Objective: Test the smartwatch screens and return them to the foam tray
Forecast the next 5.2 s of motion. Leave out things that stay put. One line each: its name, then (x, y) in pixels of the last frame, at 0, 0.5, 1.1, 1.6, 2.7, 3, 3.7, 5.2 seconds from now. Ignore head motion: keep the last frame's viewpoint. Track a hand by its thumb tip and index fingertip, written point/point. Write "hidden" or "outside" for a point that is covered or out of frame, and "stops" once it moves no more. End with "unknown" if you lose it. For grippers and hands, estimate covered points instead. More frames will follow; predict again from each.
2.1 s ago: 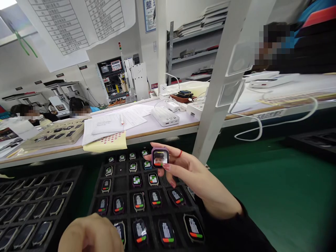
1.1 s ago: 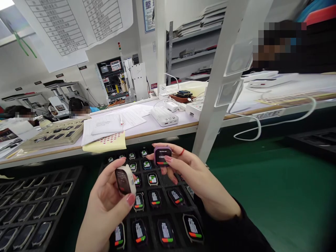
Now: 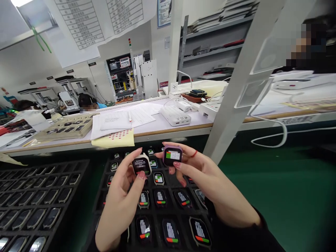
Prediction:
purple smartwatch: (172, 156) (171, 157) (170, 157) (170, 158) (168, 159) (168, 159) (167, 160) (165, 161)
left hand: (143, 169)/(140, 149) (145, 171)/(143, 151) (141, 166)/(141, 150) (145, 170)/(143, 151) (135, 162)/(137, 148) (137, 163)/(138, 148) (140, 167)/(137, 147) (142, 166)/(137, 147)
right hand: (169, 160)/(163, 143) (170, 158)/(162, 144) (169, 159)/(161, 146) (167, 160)/(160, 146) (166, 160)/(158, 148) (165, 161)/(157, 149) (164, 162)/(156, 150) (161, 165)/(155, 149)

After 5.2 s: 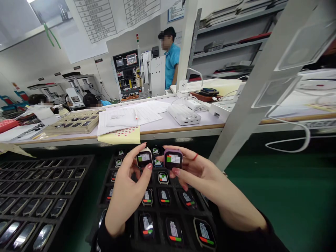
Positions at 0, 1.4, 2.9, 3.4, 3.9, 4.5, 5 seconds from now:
purple smartwatch: (173, 160) (176, 171) hidden hidden hidden hidden hidden
white smartwatch: (144, 158) (145, 159) (164, 169) stops
left hand: (148, 164)/(144, 144) (149, 163)/(146, 146) (165, 178)/(167, 153) (166, 179)/(171, 156) (166, 178)/(172, 157) stops
right hand: (169, 164)/(162, 147) (175, 178)/(169, 168) (164, 162)/(153, 159) (166, 159)/(157, 165) (164, 160)/(156, 164) (162, 162)/(153, 162) (160, 167)/(154, 162)

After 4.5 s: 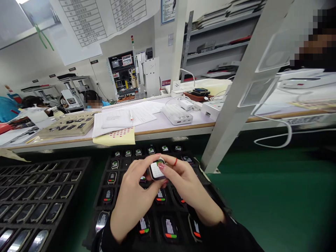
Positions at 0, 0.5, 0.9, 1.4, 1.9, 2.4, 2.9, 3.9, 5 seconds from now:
right hand: (154, 163)/(146, 163) (152, 167)/(148, 163) (148, 173)/(144, 160) (152, 174)/(144, 159) (156, 163)/(145, 161) (154, 167)/(147, 161) (150, 173)/(146, 160) (150, 168)/(145, 159) (149, 166)/(147, 161)

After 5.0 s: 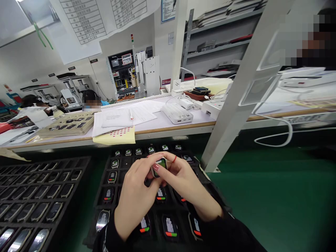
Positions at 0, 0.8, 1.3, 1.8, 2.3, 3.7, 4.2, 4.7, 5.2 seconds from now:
white smartwatch: (159, 167) (158, 167) (159, 168) (157, 169) (158, 169) (157, 168) (156, 168) (157, 169) (148, 161)
left hand: (154, 173)/(164, 155) (157, 174)/(162, 155) (156, 173)/(164, 155) (160, 177)/(161, 155) (160, 178)/(161, 156) (158, 176)/(160, 155) (154, 178)/(159, 155) (158, 178)/(160, 155) (146, 166)/(153, 150)
right hand: (149, 165)/(147, 160) (154, 165)/(148, 161) (155, 159)/(147, 160) (161, 170)/(146, 156) (160, 169)/(145, 157) (153, 166)/(144, 157) (159, 173)/(146, 155) (163, 163)/(146, 154) (159, 164)/(154, 164)

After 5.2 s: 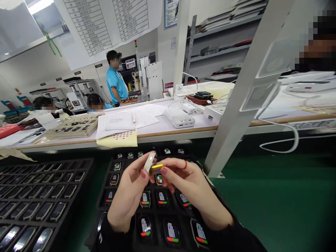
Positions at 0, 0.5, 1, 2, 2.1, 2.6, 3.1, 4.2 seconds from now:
white smartwatch: (150, 164) (157, 167) (125, 176) (128, 177) (128, 176) hidden hidden hidden
purple smartwatch: hidden hidden (144, 178) (144, 178) (144, 178) (144, 178) (143, 179) (150, 175)
left hand: (147, 169)/(154, 153) (155, 175)/(165, 160) (134, 184)/(125, 161) (132, 181)/(130, 175) (132, 181)/(131, 174) (141, 175)/(140, 169) (147, 180)/(147, 173) (151, 178)/(153, 174)
right hand: (159, 167)/(155, 166) (160, 167)/(166, 170) (199, 154)/(192, 164) (250, 148)/(247, 159) (247, 150)/(241, 161) (159, 170)/(161, 173) (154, 173)/(155, 168) (148, 170)/(153, 173)

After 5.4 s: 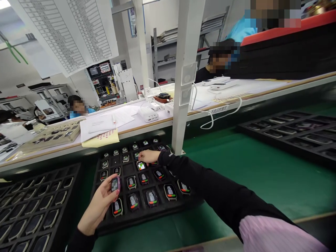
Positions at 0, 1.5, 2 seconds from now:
purple smartwatch: (115, 184) (125, 152) (127, 152)
white smartwatch: (141, 166) (140, 145) (139, 148)
left hand: (121, 187)/(117, 174) (121, 149)/(124, 145) (124, 151)/(127, 144)
right hand: (138, 163)/(139, 162) (138, 140)/(136, 140) (135, 147)/(133, 145)

